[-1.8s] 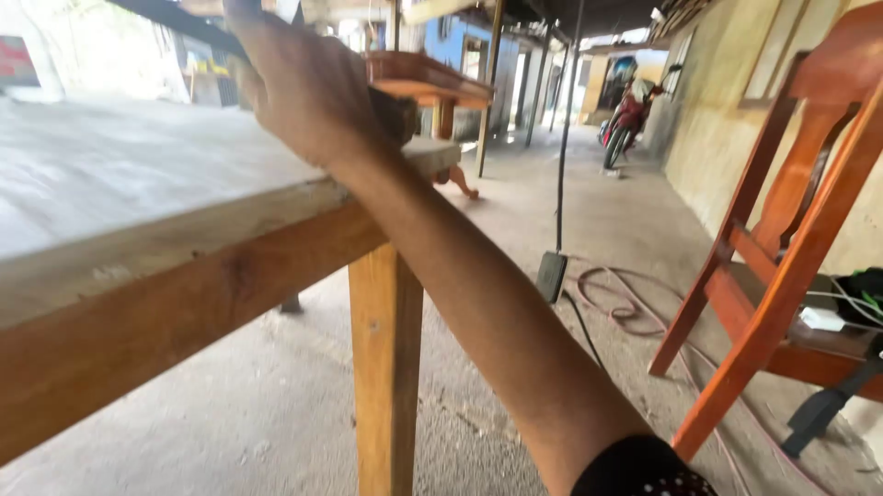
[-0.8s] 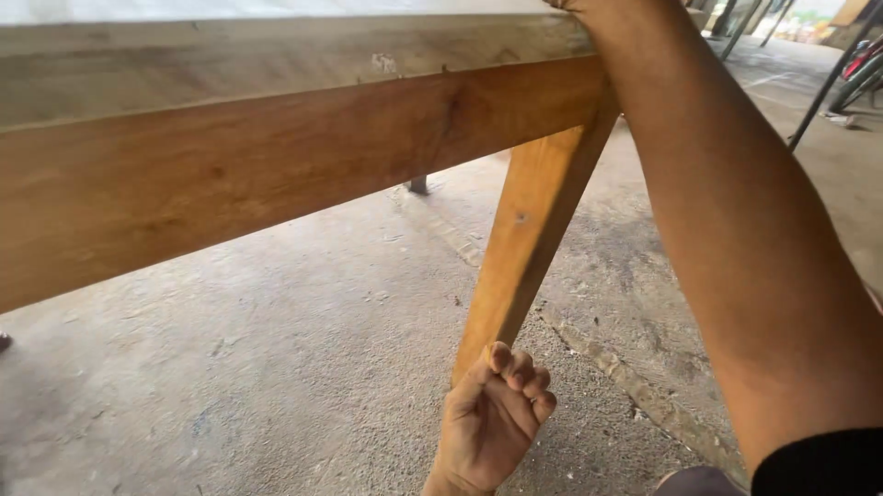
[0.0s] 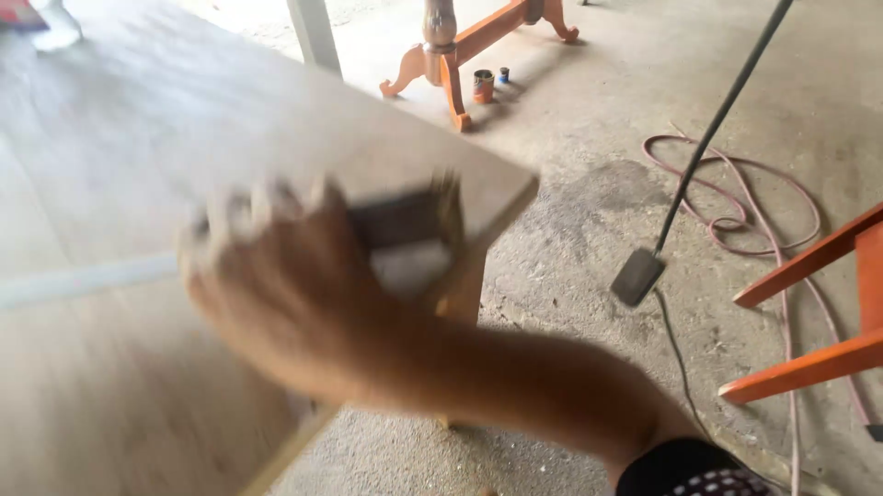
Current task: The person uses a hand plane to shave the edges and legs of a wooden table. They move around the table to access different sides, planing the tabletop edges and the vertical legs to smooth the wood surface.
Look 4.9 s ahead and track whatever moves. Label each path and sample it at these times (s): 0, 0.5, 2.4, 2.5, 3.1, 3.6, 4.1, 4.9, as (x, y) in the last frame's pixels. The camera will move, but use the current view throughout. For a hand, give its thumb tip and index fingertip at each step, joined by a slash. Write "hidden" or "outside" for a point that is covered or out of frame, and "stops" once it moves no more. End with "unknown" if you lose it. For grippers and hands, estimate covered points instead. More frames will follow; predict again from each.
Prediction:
large chisel with wooden handle: (235, 251) (499, 63) hidden hidden hidden (520, 130) (442, 46) (390, 46)
right hand: (243, 273)/(258, 250) (496, 73)/(501, 79) unknown

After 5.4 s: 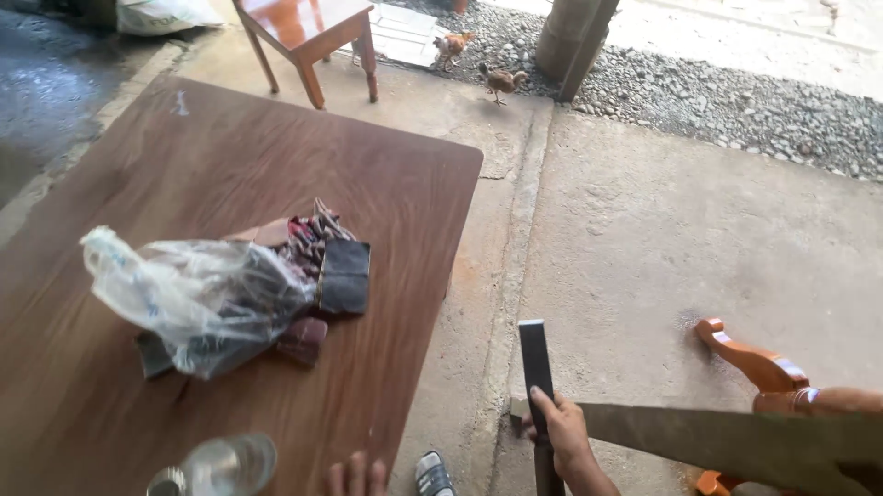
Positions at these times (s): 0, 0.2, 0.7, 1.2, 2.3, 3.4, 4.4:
large chisel with wooden handle: (542, 424) (535, 338) (548, 230) (570, 231) (576, 273) (600, 197) (567, 309)
left hand: (383, 464)/(376, 435) (420, 371)/(417, 322) (474, 193)/(439, 157) (455, 168)/(420, 144) stops
right hand: (534, 389)/(529, 398) (532, 307)/(530, 315) (537, 223)/(544, 217) (539, 212)/(548, 220) (540, 261)/(540, 256) (558, 166)/(571, 169) (531, 280)/(535, 289)

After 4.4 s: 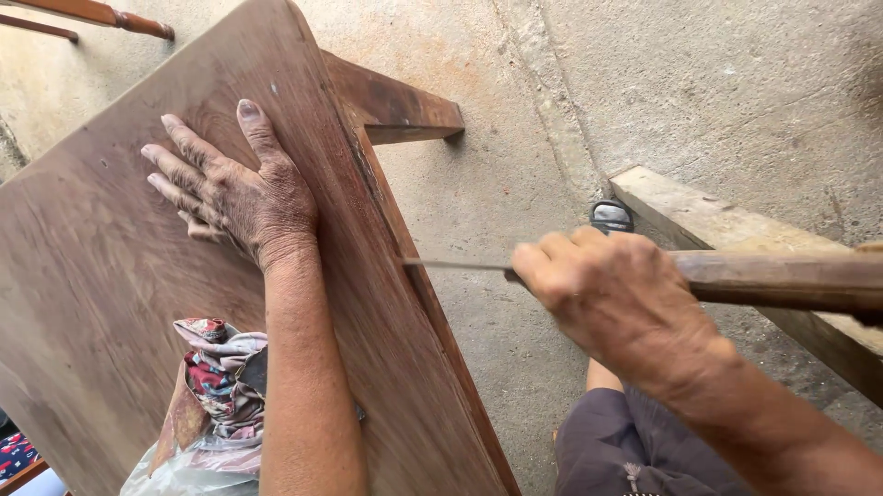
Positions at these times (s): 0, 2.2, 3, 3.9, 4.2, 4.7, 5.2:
large chisel with wooden handle: (642, 274) (524, 35) (575, 141) (569, 158) (577, 139) (541, 98) (571, 155)
left hand: (251, 105)/(165, 118) (412, 438)/(403, 440) (455, 480)/(434, 474) (465, 460)/(433, 455) (456, 455)/(424, 443) (448, 440)/(421, 432) (462, 457)/(438, 447)
right hand: (539, 244)/(556, 256) (429, 73)/(427, 68) (468, 185)/(482, 169) (452, 203)/(475, 188) (471, 181)/(479, 167) (426, 135)/(440, 125) (454, 208)/(475, 180)

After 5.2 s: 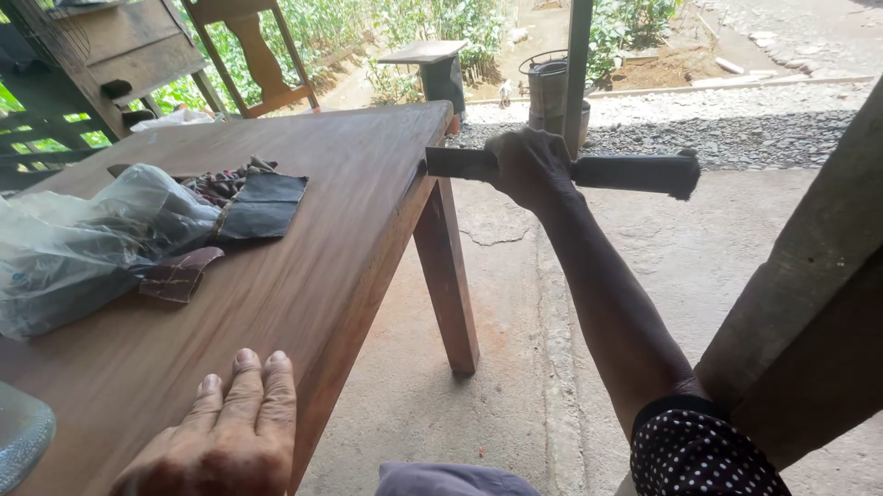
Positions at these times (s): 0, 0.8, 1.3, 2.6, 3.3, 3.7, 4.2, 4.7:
large chisel with wooden handle: (559, 169) (564, 155) (555, 145) (557, 184) (567, 234) (576, 236) (548, 352) (557, 158)
left hand: (272, 406)/(271, 356) (263, 410)/(269, 368) (274, 421)/(263, 370) (288, 401)/(281, 341) (285, 406)/(281, 348) (288, 397)/(289, 350) (290, 389)/(290, 342) (276, 397)/(279, 345)
right hand: (475, 163)/(497, 155) (468, 155)/(495, 146) (472, 129)/(498, 127) (456, 165)/(480, 167) (451, 216)/(480, 218) (454, 220)/(485, 222) (451, 344)/(469, 343) (502, 127)/(508, 134)

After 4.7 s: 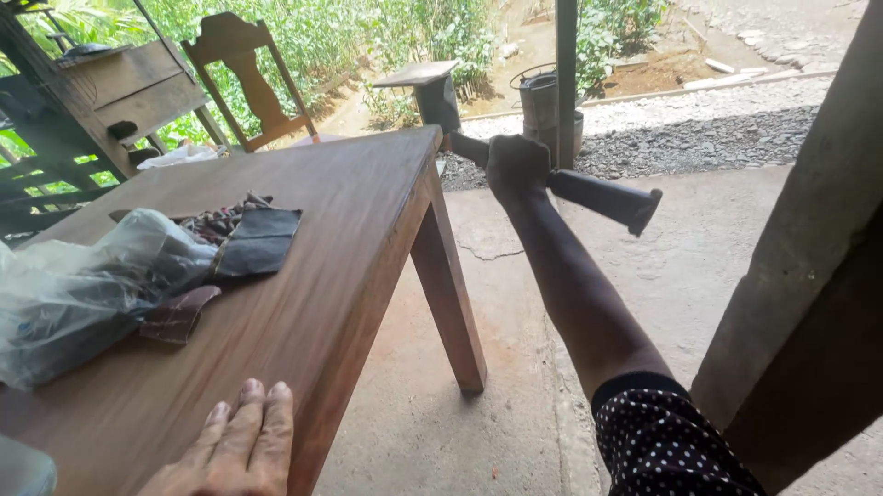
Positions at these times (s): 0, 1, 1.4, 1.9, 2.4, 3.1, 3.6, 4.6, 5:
large chisel with wooden handle: (546, 178) (544, 163) (497, 69) (464, 67) (512, 55) (514, 54) (467, 56) (449, 12) (464, 16)
left hand: (273, 442)/(275, 387) (300, 420)/(278, 386) (315, 447)/(291, 409) (317, 450)/(304, 406) (325, 443)/(306, 406) stops
right hand: (490, 152)/(497, 158) (474, 171)/(483, 158) (450, 115)/(460, 105) (437, 113)/(438, 111) (460, 106)/(461, 97) (462, 137)/(464, 108) (443, 105)/(449, 107) (413, 73)/(414, 53) (430, 63)/(436, 53)

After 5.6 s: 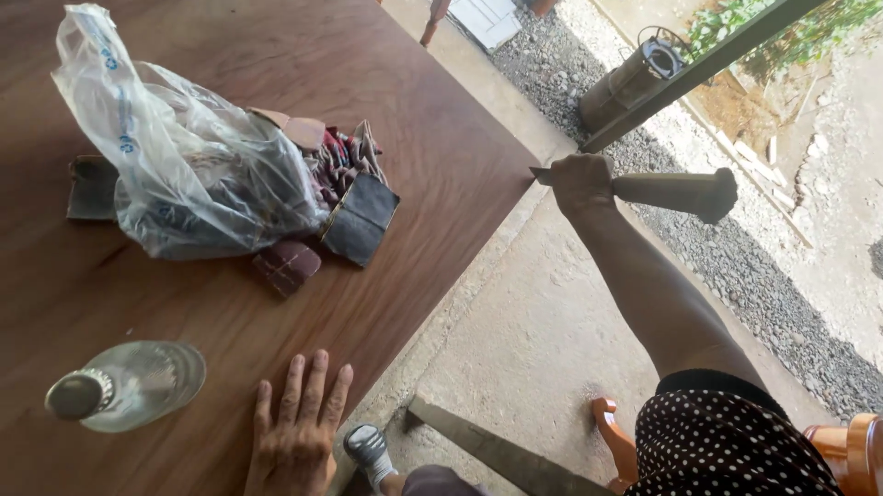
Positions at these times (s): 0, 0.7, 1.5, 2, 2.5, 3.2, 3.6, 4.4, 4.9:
large chisel with wooden handle: (615, 186) (564, 314) (581, 279) (541, 358) outside (561, 451) (582, 422) (587, 287) (649, 254)
left hand: (313, 427)/(350, 360) (316, 437)/(345, 374) (325, 436)/(356, 363) (325, 439)/(357, 371) (367, 415)/(366, 354) (518, 227)/(516, 184) (543, 160)/(538, 152) (500, 259)/(512, 212) (530, 138)/(521, 133)
right hand: (556, 180)/(564, 184) (511, 279)/(517, 284) (536, 237)/(542, 244) (495, 308)/(496, 315) (452, 459)/(478, 474) (546, 404)/(539, 413) (592, 366)/(577, 376) (630, 280)/(615, 273) (644, 221)/(630, 231)

